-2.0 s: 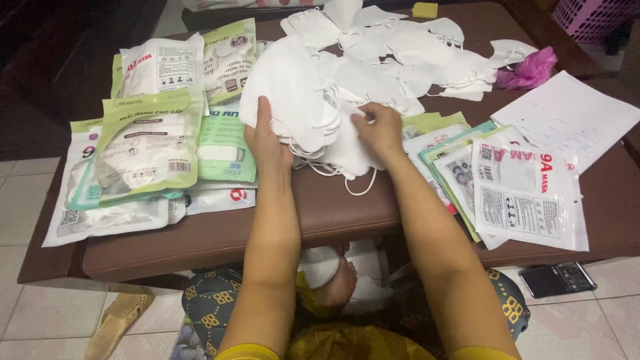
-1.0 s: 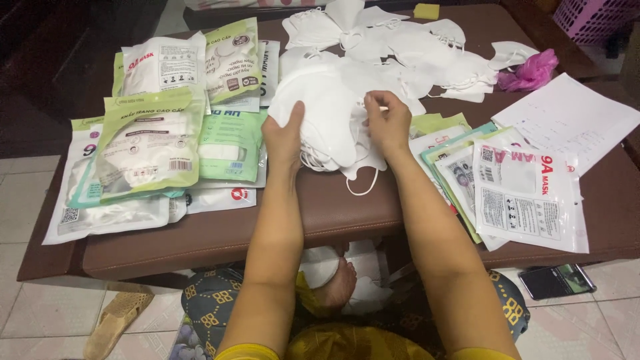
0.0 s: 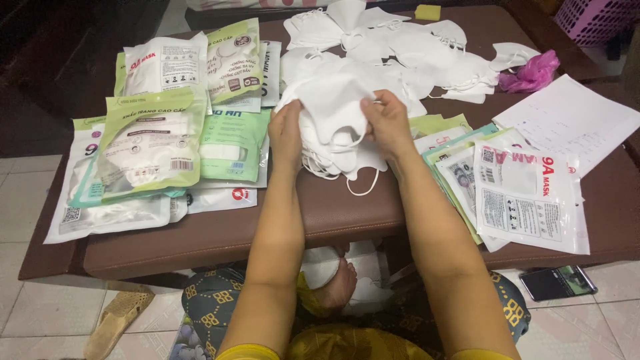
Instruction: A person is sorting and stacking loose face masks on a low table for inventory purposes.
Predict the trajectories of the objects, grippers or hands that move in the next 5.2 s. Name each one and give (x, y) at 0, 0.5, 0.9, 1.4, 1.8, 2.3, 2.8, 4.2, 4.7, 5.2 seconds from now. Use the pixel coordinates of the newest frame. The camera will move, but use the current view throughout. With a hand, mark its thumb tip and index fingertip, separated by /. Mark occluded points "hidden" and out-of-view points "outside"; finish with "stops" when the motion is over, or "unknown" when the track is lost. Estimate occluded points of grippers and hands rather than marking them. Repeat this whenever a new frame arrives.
white folded face mask: (366, 158) (368, 157) (381, 108) (349, 121) (333, 127) hidden hidden hidden hidden hidden
white folded face mask: hidden hidden hidden hidden hidden hidden hidden (375, 157) (383, 86) (330, 109)
left hand: (296, 105)/(304, 103) (312, 109)/(311, 117) (307, 108)/(307, 115) (305, 103)/(307, 111) (320, 110)/(313, 114) (314, 110)/(308, 111) (307, 107)/(300, 108) (310, 111)/(302, 111) (309, 110)/(293, 103) (315, 101)/(312, 106)
right hand: (364, 100)/(366, 100) (363, 142)/(372, 122) (398, 91)/(403, 87) (367, 92)/(373, 89) (341, 110)/(346, 110) (355, 132)/(363, 123) (355, 134)/(364, 102) (373, 134)/(371, 117) (402, 85)/(408, 80) (354, 112)/(357, 112)

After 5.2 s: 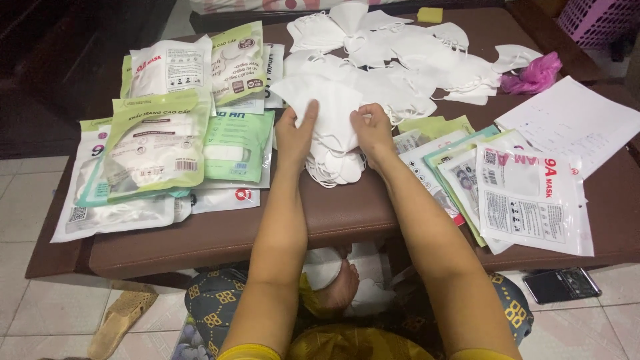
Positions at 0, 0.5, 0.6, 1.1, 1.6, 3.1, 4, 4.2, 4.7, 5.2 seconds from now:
stack of white face masks: (320, 115) (321, 103) (323, 103) (320, 109) (317, 111) (285, 98) (321, 114) (307, 108) (290, 107) (314, 110)
white folded face mask: (332, 110) (340, 113) (342, 116) (387, 107) (367, 106) hidden hidden hidden hidden hidden
white folded face mask: hidden hidden hidden hidden hidden (329, 144) (336, 117) (321, 113) hidden hidden
white folded face mask: hidden hidden hidden hidden hidden hidden hidden hidden (357, 123) (336, 120)
left hand: (318, 102)/(315, 108) (322, 109)/(317, 104) (325, 112)/(321, 107) (290, 104)/(304, 108) (292, 104)/(292, 99) (276, 108)/(272, 91) (330, 110)/(328, 110) (302, 108)/(275, 102) (270, 112)/(271, 99) (312, 108)/(311, 105)
right hand: (356, 113)/(359, 113) (346, 108)/(364, 89) (348, 106)/(360, 89) (412, 80)/(411, 82) (389, 90)/(392, 92) (348, 120)/(355, 106) (356, 99)/(359, 99) (353, 112)/(362, 109) (369, 110)/(369, 106) (360, 99)/(359, 103)

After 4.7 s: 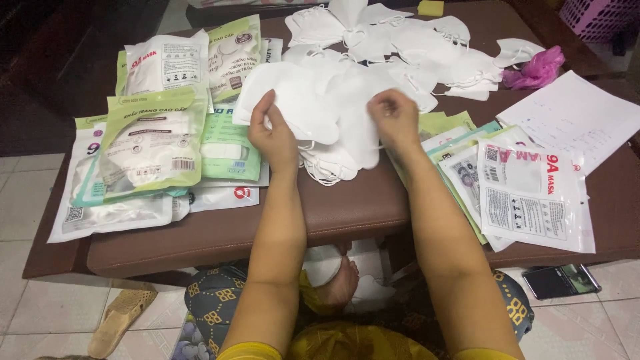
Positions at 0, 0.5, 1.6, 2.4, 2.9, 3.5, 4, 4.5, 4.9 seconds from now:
stack of white face masks: (290, 102) (315, 105) (308, 108) (294, 103) (307, 106) (314, 109) (296, 103) (290, 101) (310, 108)
white folded face mask: (358, 118) (337, 115) hidden hidden hidden hidden hidden hidden hidden
white folded face mask: hidden hidden hidden (336, 157) (376, 88) (322, 106) hidden hidden hidden
white folded face mask: hidden hidden hidden hidden hidden hidden (339, 156) (357, 108) (355, 101)
left hand: (270, 107)/(271, 94) (313, 103)/(312, 99) (296, 95)/(299, 93) (276, 107)/(277, 91) (292, 108)/(294, 96) (297, 96)/(296, 95) (274, 93)/(273, 93) (270, 93)/(267, 91) (299, 95)/(302, 97)
right hand: (370, 104)/(371, 100) (362, 93)/(360, 98) (362, 96)/(366, 84) (339, 140)/(350, 113) (394, 82)/(397, 75) (350, 118)/(355, 110) (336, 135)/(352, 115) (386, 89)/(384, 83) (389, 88)/(390, 83)

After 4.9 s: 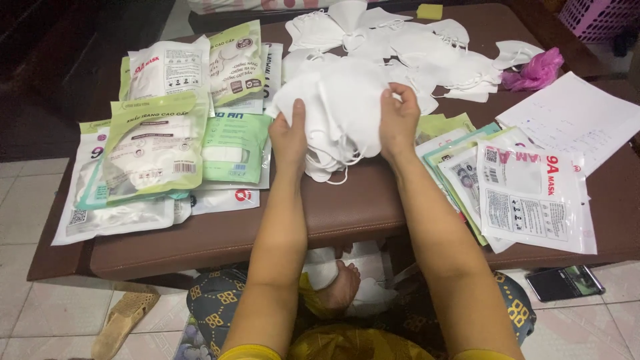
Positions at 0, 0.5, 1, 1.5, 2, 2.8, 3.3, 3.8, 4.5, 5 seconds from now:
stack of white face masks: (310, 112) (324, 114) (320, 114) (292, 99) (289, 98) (312, 107) (320, 108) (320, 110) (310, 108) (310, 109)
white folded face mask: (355, 105) (381, 104) (335, 111) hidden hidden hidden hidden hidden hidden hidden
white folded face mask: hidden hidden hidden (333, 151) (350, 138) (330, 111) (328, 112) (326, 114) hidden hidden
left hand: (299, 99)/(302, 102) (297, 98)/(305, 103) (324, 100)/(317, 105) (271, 94)/(274, 81) (263, 92)/(266, 83) (293, 102)/(287, 94) (291, 101)/(288, 90) (305, 104)/(296, 99) (292, 95)/(291, 97) (292, 96)/(290, 97)
right hand: (388, 92)/(389, 87) (411, 88)/(408, 85) (376, 101)/(376, 99) (339, 129)/(346, 116) (358, 113)/(359, 110) (357, 106)/(359, 105) (358, 108)/(359, 108) (351, 109)/(352, 108) (346, 154)/(350, 130) (347, 155)/(354, 129)

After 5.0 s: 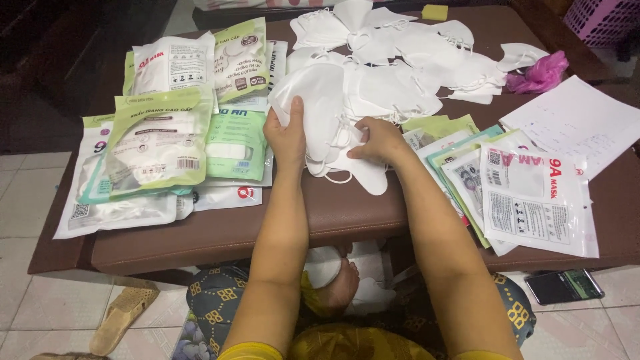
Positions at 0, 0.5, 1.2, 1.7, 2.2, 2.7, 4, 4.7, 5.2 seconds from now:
stack of white face masks: (315, 108) (316, 108) (319, 115) (304, 101) (282, 100) (300, 102) (303, 107) (321, 92) (314, 96)
white folded face mask: (364, 168) (377, 110) (337, 120) hidden hidden hidden hidden hidden hidden
white folded face mask: hidden hidden hidden hidden (330, 124) (372, 89) (315, 103) hidden hidden
left hand: (297, 95)/(295, 95) (301, 99)/(288, 85) (322, 99)/(313, 96) (292, 93)/(285, 86) (272, 94)/(288, 82) (291, 94)/(273, 92) (278, 90)/(284, 94) (317, 84)/(305, 85) (311, 87)/(299, 91)
right hand: (351, 155)/(358, 128) (379, 93)/(387, 78) (355, 97)/(362, 93) (365, 102)/(369, 103) (345, 127)/(349, 121) (402, 81)/(406, 79) (319, 137)/(317, 132) (375, 111)/(390, 84) (401, 94)/(403, 97)

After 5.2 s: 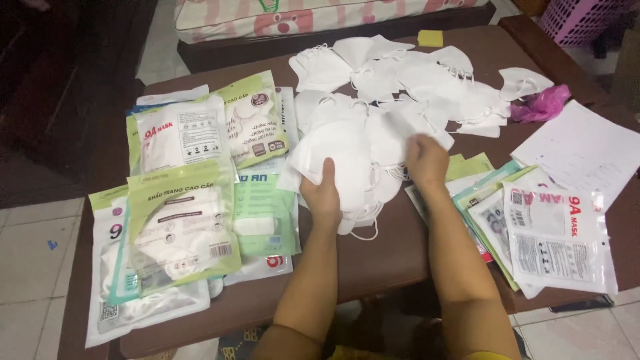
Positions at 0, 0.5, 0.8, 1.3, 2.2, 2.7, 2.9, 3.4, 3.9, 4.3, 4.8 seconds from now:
stack of white face masks: (332, 160) (342, 172) (318, 165) (297, 165) (325, 166) (343, 169) (340, 162) (388, 206) (376, 195) (357, 182) (358, 176)
white folded face mask: (395, 135) (352, 172) hidden hidden hidden hidden hidden hidden hidden hidden hidden
white folded face mask: hidden hidden hidden (344, 189) (404, 159) (351, 166) hidden hidden hidden hidden hidden
small bunch of white face masks: hidden hidden hidden hidden hidden hidden hidden hidden (409, 120) (417, 140) (422, 142)
left hand: (330, 155)/(315, 153) (347, 159)/(328, 156) (299, 161)/(300, 146) (291, 181)/(305, 169) (326, 167)/(306, 162) (352, 172)/(340, 160) (351, 177)/(335, 165) (366, 194)/(348, 168) (358, 187)/(308, 152) (341, 179)/(308, 156) (349, 172)/(365, 174)
right hand: (412, 139)/(413, 139) (367, 164)/(367, 167) (377, 161)/(379, 154) (338, 180)/(336, 160) (415, 156)/(414, 147) (370, 180)/(367, 162) (356, 207)/(350, 178) (386, 162)/(391, 151) (415, 143)/(421, 145) (422, 154)/(425, 150) (434, 147)/(430, 139)

